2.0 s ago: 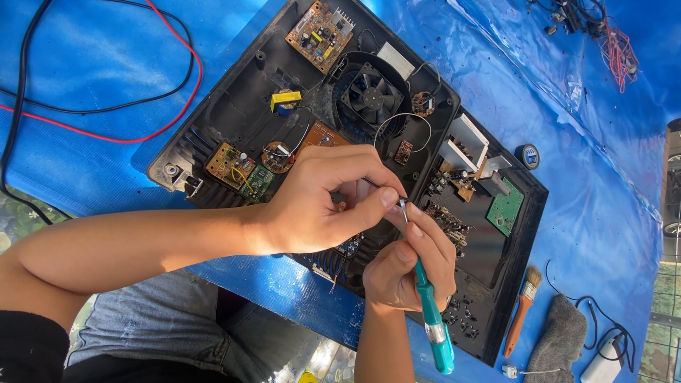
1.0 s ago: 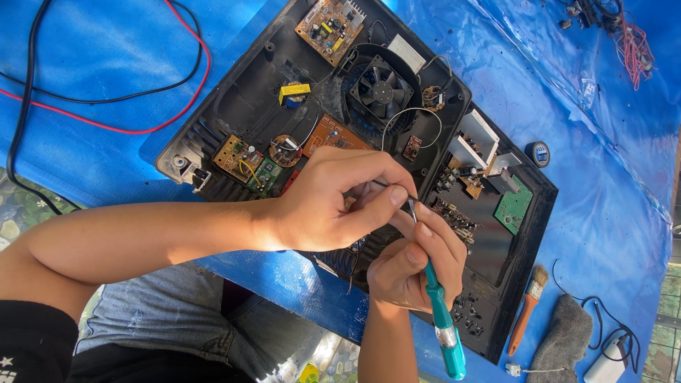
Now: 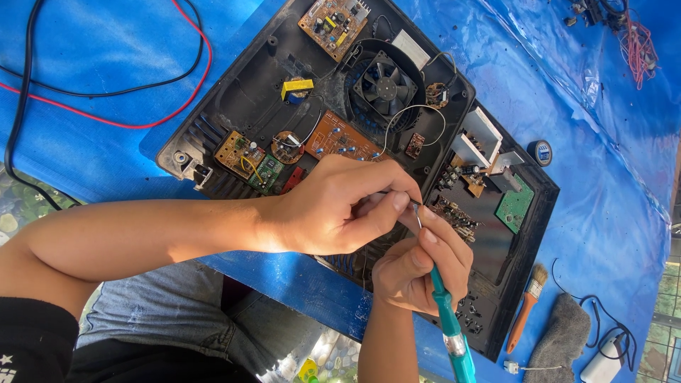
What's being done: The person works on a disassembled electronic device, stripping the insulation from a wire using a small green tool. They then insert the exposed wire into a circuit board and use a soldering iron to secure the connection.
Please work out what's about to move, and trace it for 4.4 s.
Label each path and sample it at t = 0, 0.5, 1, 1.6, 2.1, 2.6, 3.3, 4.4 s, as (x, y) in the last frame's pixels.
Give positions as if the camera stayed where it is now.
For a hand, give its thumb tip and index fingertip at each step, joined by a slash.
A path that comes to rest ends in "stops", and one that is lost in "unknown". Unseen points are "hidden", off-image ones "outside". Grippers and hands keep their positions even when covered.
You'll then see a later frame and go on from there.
teal tester screwdriver: (444, 304) (449, 304) (447, 289) (442, 293) (446, 296) (445, 300) (444, 308) (446, 310)
short thin black wire: (381, 193) (395, 199) (394, 194) (390, 195) (416, 210) (416, 213) hidden hidden
left hand: (402, 200)/(413, 205) (405, 213)/(414, 210) (405, 201)/(408, 209) (402, 203)/(413, 204) (403, 214)/(419, 208) (402, 220)/(414, 213) (396, 228)/(401, 225) (402, 229)/(424, 216)
right hand: (426, 258)/(429, 238) (429, 257)/(430, 239) (417, 230)/(423, 215) (417, 232)/(425, 218) (423, 240)/(429, 221) (419, 247)/(428, 227) (416, 259)/(421, 239) (421, 261)/(433, 241)

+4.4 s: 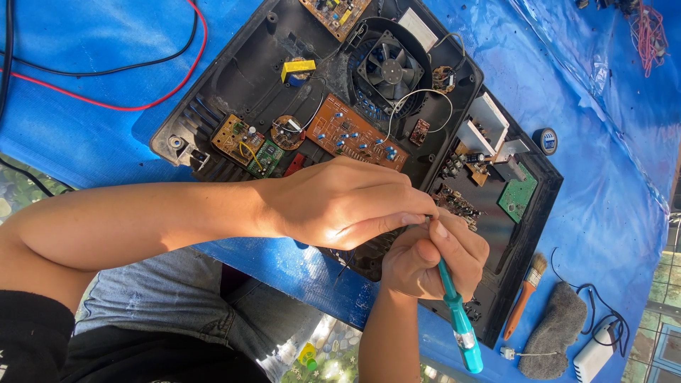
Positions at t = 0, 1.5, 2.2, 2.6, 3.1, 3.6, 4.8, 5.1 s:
teal tester screwdriver: (454, 303) (455, 304) (454, 307) (454, 309) (459, 309) (457, 313) stops
left hand: (413, 221)/(436, 207) (406, 221)/(422, 218) (404, 228)/(411, 223) (404, 228)/(406, 224) (403, 227)/(422, 217) (410, 228)/(431, 218) (404, 234)/(416, 224) (404, 238)/(406, 228)
right hand: (429, 253)/(442, 232) (424, 257)/(433, 235) (424, 263)/(431, 235) (421, 262)/(427, 232) (430, 260)/(431, 238) (427, 265)/(434, 243) (419, 267)/(429, 241) (418, 268)/(427, 244)

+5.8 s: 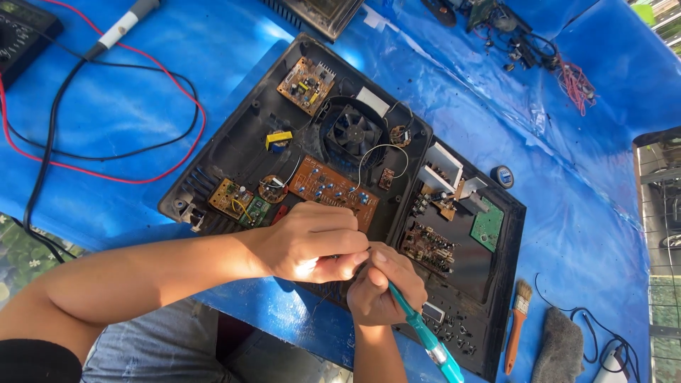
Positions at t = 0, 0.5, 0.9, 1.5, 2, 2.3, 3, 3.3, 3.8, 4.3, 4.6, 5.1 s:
teal tester screwdriver: (415, 320) (415, 315) (414, 318) (422, 306) (405, 288) (416, 271) (442, 270) (469, 262) (467, 285) stops
short thin black wire: hidden hidden hidden hidden (384, 232) (384, 179) (375, 175) (386, 180) (391, 199) (389, 191) (387, 177) (367, 186)
left hand: (362, 258)/(362, 253) (364, 250)/(363, 249) (360, 247)/(371, 243) (376, 242)/(384, 241) (375, 226)/(380, 231) (371, 195)/(369, 195) (367, 183)/(349, 181) (369, 187)/(359, 184) (380, 191)/(366, 186) (380, 192)/(360, 190) (372, 177)/(347, 178) (331, 190)/(316, 186)
right hand: (375, 278)/(376, 254) (379, 271)/(380, 250) (380, 274)/(379, 250) (431, 252)/(418, 237) (423, 239)/(390, 216) (421, 230)/(399, 215) (433, 284)/(437, 280) (471, 265)/(462, 269) (468, 270)/(472, 275) (394, 226)/(386, 212) (397, 198)/(390, 206) (390, 196)/(384, 192)

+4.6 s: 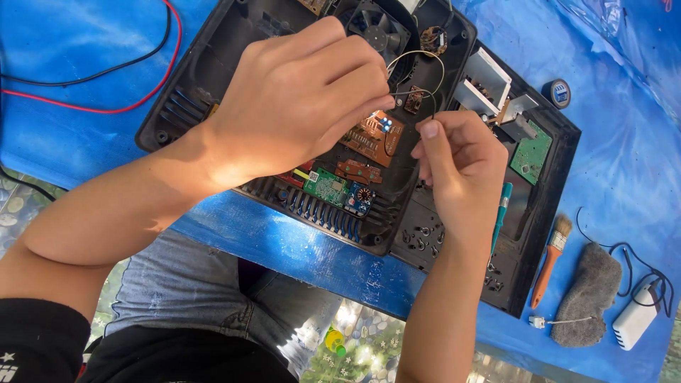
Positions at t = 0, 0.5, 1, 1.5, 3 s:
short thin black wire: (419, 91) (391, 107) (420, 136) (408, 127) (433, 106)
left hand: (400, 90)/(365, 93) (345, 113)/(325, 108) (320, 131)/(319, 138) (332, 141)/(323, 138) (348, 115)/(338, 116)
right hand: (430, 122)/(421, 133) (421, 119)/(413, 114) (433, 125)/(458, 91) (459, 132)/(490, 111) (424, 143)/(424, 122)

